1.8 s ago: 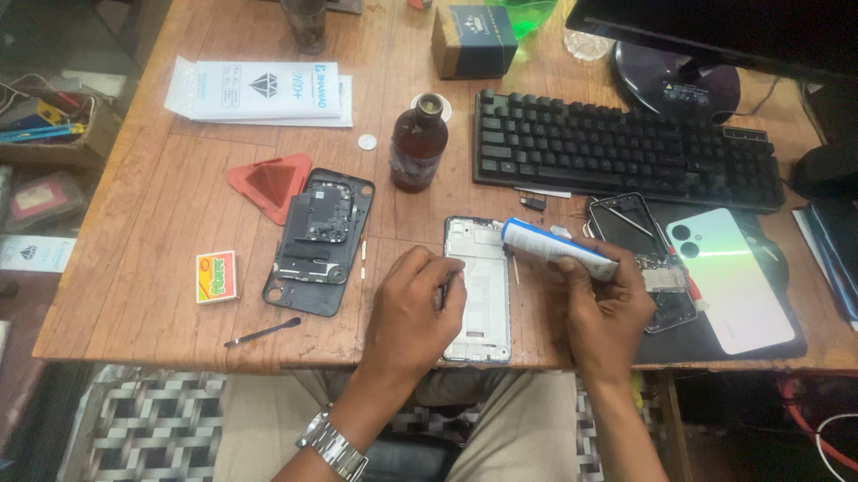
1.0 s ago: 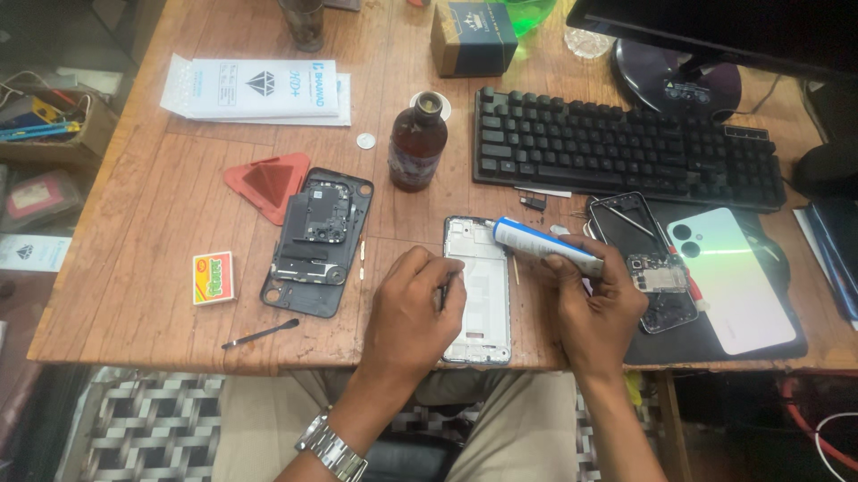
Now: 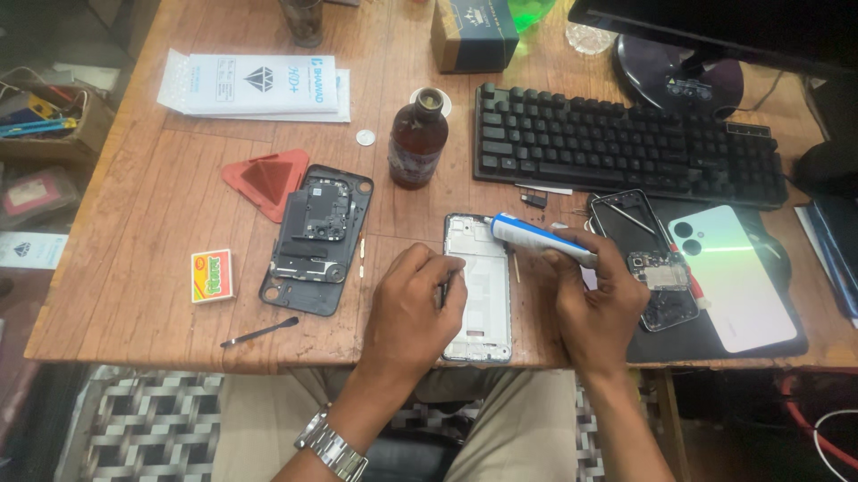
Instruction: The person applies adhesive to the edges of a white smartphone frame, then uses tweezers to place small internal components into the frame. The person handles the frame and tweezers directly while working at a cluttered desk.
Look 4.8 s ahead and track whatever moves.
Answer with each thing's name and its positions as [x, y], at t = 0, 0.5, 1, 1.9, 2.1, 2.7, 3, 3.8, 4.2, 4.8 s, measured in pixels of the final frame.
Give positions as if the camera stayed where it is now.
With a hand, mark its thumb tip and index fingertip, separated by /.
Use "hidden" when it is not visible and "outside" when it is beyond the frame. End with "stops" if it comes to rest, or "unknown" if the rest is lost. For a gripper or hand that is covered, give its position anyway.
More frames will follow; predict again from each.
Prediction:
blue and white adhesive tube: [540, 241] [543, 240] [541, 237] [544, 237] [546, 237] [555, 238] [555, 244] [548, 241] [563, 243] [551, 241]
right hand: [553, 249]/[564, 228] [554, 248]/[565, 230] [555, 244]/[562, 226] [554, 243]/[565, 225] [556, 244]/[568, 226] [567, 248]/[581, 227] [563, 252]/[576, 236] [553, 249]/[564, 232] [568, 248]/[583, 233] [559, 250]/[571, 229]

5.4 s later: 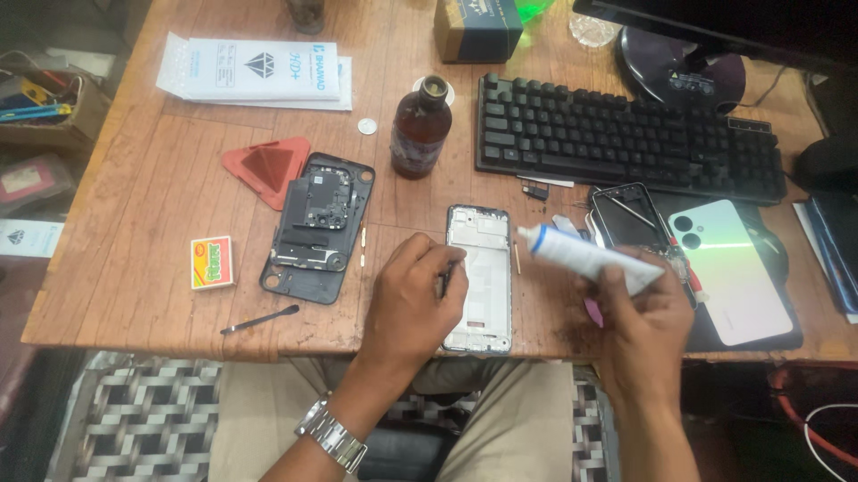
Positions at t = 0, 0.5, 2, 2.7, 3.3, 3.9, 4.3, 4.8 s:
blue and white adhesive tube: [590, 260] [596, 369] [574, 349] [565, 346] [556, 337] [555, 335] [575, 332] [559, 260]
left hand: [457, 267]/[459, 255] [456, 265]/[457, 253] [452, 261]/[453, 245] [448, 260]/[449, 247] [446, 261]/[448, 248] [448, 260]/[450, 247] [448, 261]/[449, 249] [439, 269]/[434, 245]
right hand: [609, 265]/[612, 252] [613, 383]/[621, 366] [595, 363]/[599, 337] [591, 357]/[589, 334] [586, 350]/[576, 316] [589, 347]/[577, 315] [602, 344]/[594, 315] [569, 266]/[579, 255]

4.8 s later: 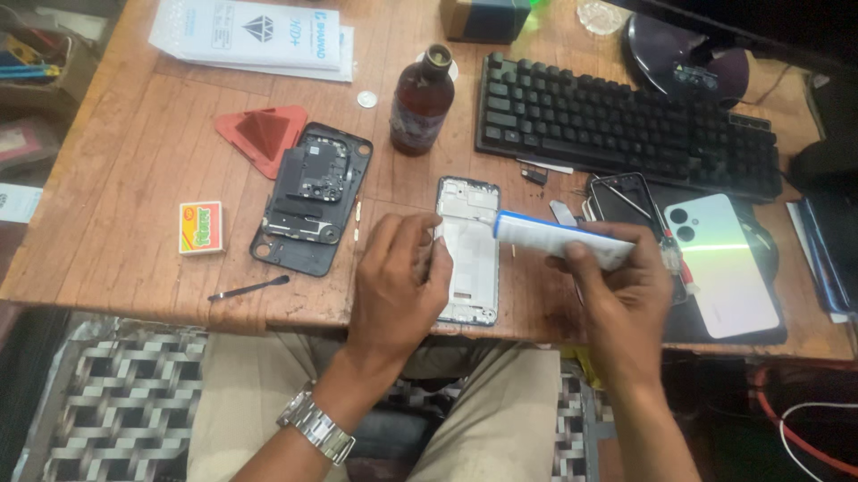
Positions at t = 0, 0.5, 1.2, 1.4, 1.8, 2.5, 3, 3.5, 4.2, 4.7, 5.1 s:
blue and white adhesive tube: [560, 241] [518, 212] [513, 212] [514, 211] [513, 209] [561, 209] [530, 250] [533, 256] [562, 281] [547, 308] [541, 309]
white smartphone frame: [466, 252] [466, 252] [466, 252] [466, 252] [466, 252] [466, 252] [467, 251] [459, 253] [459, 233] [457, 251] [457, 253]
left hand: [441, 244]/[437, 218] [438, 248]/[437, 241] [437, 249]/[436, 239] [437, 249]/[436, 239] [438, 248]/[437, 238] [400, 253]/[410, 208] [457, 272]/[424, 259] [446, 272]/[417, 253] [433, 267]/[436, 242] [425, 277]/[439, 248] [423, 281]/[437, 249]
right hand: [571, 247]/[581, 236] [528, 216]/[537, 204] [522, 217]/[532, 200] [523, 217]/[530, 200] [523, 214]/[526, 193] [580, 217]/[585, 207] [544, 272]/[555, 262] [546, 277]/[553, 267] [574, 304]/[583, 290] [558, 337]/[585, 320] [555, 337]/[576, 322]

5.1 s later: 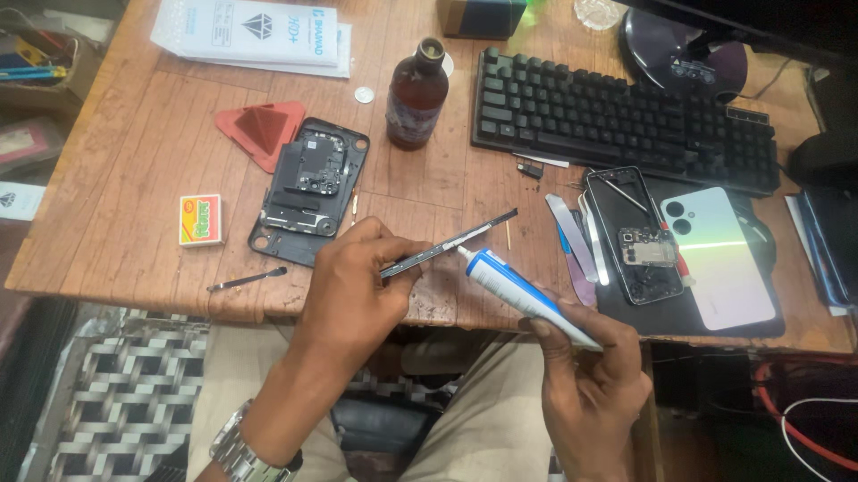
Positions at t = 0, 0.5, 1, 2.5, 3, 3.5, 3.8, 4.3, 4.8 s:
blue and white adhesive tube: [528, 297] [520, 299] [521, 298] [538, 292] [546, 288] [557, 284] [558, 284] [587, 286] [566, 288]
white smartphone frame: [448, 244] [449, 245] [447, 247] [449, 249] [449, 247] [450, 247] [451, 247] [454, 271] [446, 284]
left hand: [413, 270]/[427, 239] [412, 271]/[428, 242] [413, 273]/[426, 244] [409, 277]/[429, 244] [406, 278]/[428, 245] [407, 278]/[428, 244] [407, 277]/[429, 243] [438, 278]/[435, 269] [431, 288]/[430, 278]
right hand: [541, 325]/[562, 309] [534, 327]/[556, 308] [537, 325]/[559, 309] [557, 317]/[579, 303] [564, 313]/[584, 296] [575, 308]/[595, 291] [574, 308]/[597, 294] [595, 303]/[623, 289] [576, 310]/[597, 293]

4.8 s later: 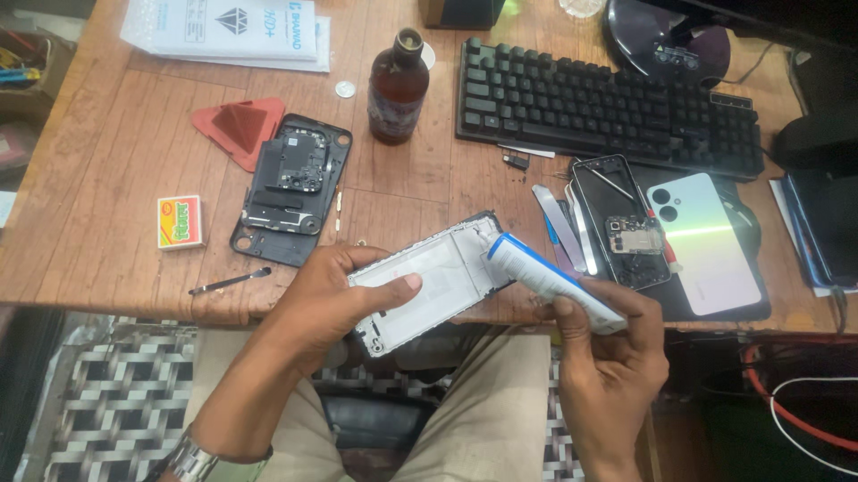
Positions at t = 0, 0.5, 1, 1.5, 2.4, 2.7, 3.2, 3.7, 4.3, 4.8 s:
blue and white adhesive tube: [552, 283] [533, 282] [548, 278] [569, 289] [536, 337] [513, 355] [484, 374] [496, 379] [494, 380] [499, 374]
white smartphone frame: [430, 283] [425, 287] [425, 282] [446, 234] [438, 257] stops
small white tube cap: hidden hidden hidden hidden [401, 240] [411, 257] [431, 291] [435, 337] [438, 339] [440, 315]
left hand: [416, 287]/[416, 276] [415, 288]/[417, 279] [414, 284]/[413, 276] [435, 245]/[402, 237] [404, 240]/[385, 242] [416, 272]/[423, 233] [434, 300]/[438, 262] [442, 345]/[436, 324] [444, 349]/[438, 328] [440, 325]/[439, 305]
right hand: [562, 304]/[584, 286] [543, 302]/[562, 285] [559, 296]/[581, 277] [561, 318]/[570, 277] [537, 330]/[510, 304] [483, 358]/[483, 344] [452, 379]/[461, 343] [452, 386]/[476, 338] [454, 387]/[478, 340] [457, 380]/[478, 329]

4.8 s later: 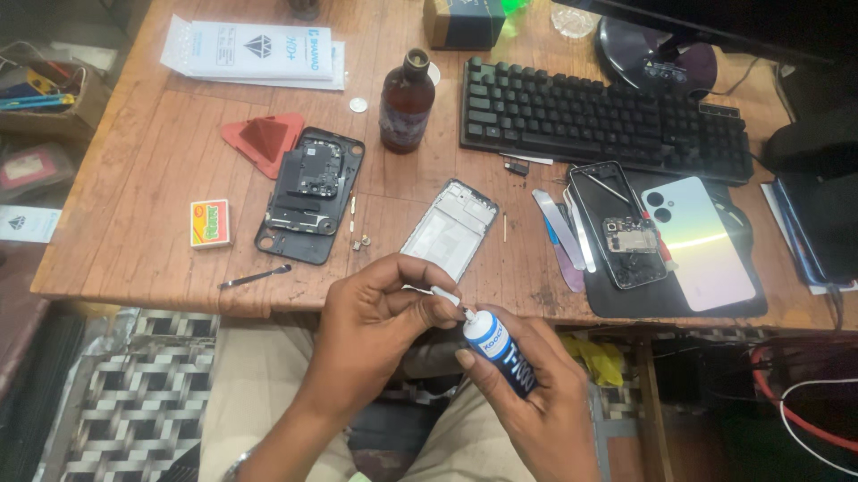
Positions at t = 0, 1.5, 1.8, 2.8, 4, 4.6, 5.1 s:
blue and white adhesive tube: [501, 352] [475, 351] [456, 394] [436, 290] [419, 221] [422, 226] [425, 227]
small white tube cap: [446, 296] [476, 261] [477, 320] [496, 272] hidden hidden hidden
left hand: [446, 304]/[445, 288] [474, 269]/[484, 249] [467, 331]/[479, 326] [434, 304]/[440, 280] [417, 239]/[424, 197] [414, 244]/[424, 203] [410, 244]/[424, 204]
right hand: [463, 359]/[482, 313] [456, 351]/[460, 321] [435, 403]/[464, 338] [479, 299]/[500, 250] [469, 216]/[468, 227] [468, 219]/[470, 224] [465, 217]/[475, 229]

